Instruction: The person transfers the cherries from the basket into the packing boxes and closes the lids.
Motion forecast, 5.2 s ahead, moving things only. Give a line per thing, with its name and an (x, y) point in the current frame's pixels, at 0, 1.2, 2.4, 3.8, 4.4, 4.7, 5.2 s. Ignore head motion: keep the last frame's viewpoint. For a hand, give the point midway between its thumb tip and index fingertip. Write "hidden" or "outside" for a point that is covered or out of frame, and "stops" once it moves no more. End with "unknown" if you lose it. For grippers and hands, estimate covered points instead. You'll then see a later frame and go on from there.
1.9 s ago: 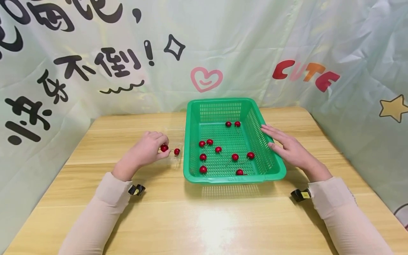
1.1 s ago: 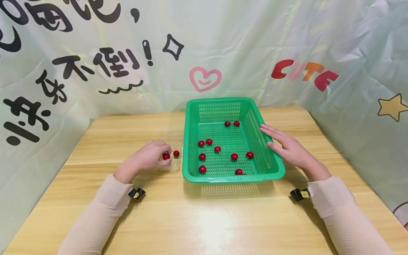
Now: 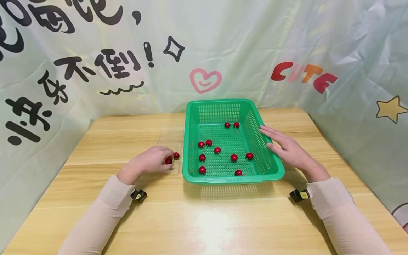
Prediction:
red cherry: (168, 161) (169, 151) stops
left hand: (175, 164) (174, 152) (202, 126) (242, 118) (250, 133) (250, 142) (247, 152)

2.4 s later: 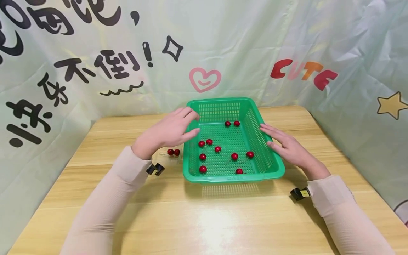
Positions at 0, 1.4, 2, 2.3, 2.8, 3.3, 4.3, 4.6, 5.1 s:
red cherry: (235, 156) (235, 156) (235, 156) (235, 156) (235, 156) (235, 156) (234, 155) (237, 150) (239, 146)
left hand: (202, 125) (242, 116) (250, 131) (251, 140) (248, 150) (243, 156) (239, 159) (240, 154) (244, 149)

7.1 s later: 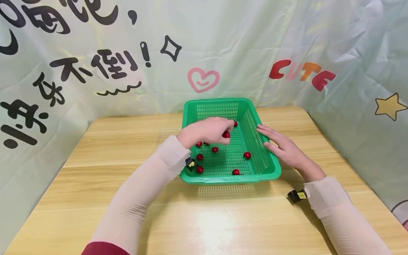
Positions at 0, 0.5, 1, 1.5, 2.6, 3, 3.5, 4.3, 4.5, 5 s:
red cherry: (226, 135) (224, 128) (212, 122) (192, 119) (164, 132) (165, 139) (167, 147) (168, 152) stops
left hand: (230, 136) (228, 129) (215, 124) (196, 121) (169, 135) (169, 143) (172, 151) (173, 146) (175, 140) (192, 126)

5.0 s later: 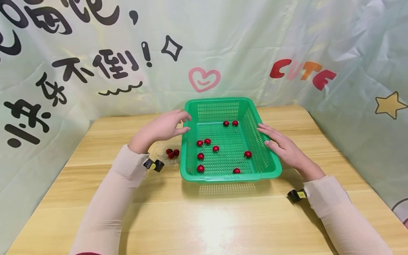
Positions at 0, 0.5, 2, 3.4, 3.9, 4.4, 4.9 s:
red cherry: (207, 142) (207, 142) (207, 142) hidden hidden (222, 132) (217, 125)
left hand: (193, 125) (219, 115) (227, 136) (212, 146) (219, 145) (226, 135) (223, 128)

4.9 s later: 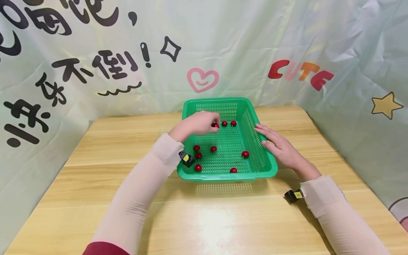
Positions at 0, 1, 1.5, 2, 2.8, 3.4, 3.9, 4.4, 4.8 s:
red cherry: (215, 125) (201, 121) (193, 125) (185, 125) (170, 127) (161, 135) (161, 144) (163, 157) (160, 156)
left hand: (221, 128) (208, 123) (199, 127) (192, 127) (176, 129) (167, 138) (166, 147) (167, 157) (166, 149)

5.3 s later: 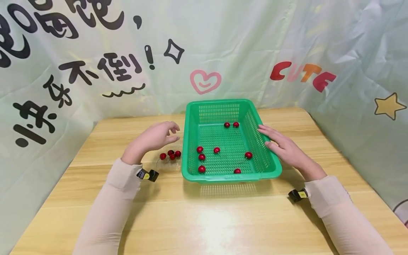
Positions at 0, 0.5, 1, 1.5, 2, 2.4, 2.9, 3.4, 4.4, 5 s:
red cherry: (217, 150) (217, 150) (217, 150) (217, 150) (217, 150) (217, 150) (217, 150) (218, 149) (223, 143) (221, 133)
left hand: (182, 135) (197, 123) (214, 116) (222, 119) (225, 125) (226, 133) (224, 144) (222, 152) (225, 146) (225, 136)

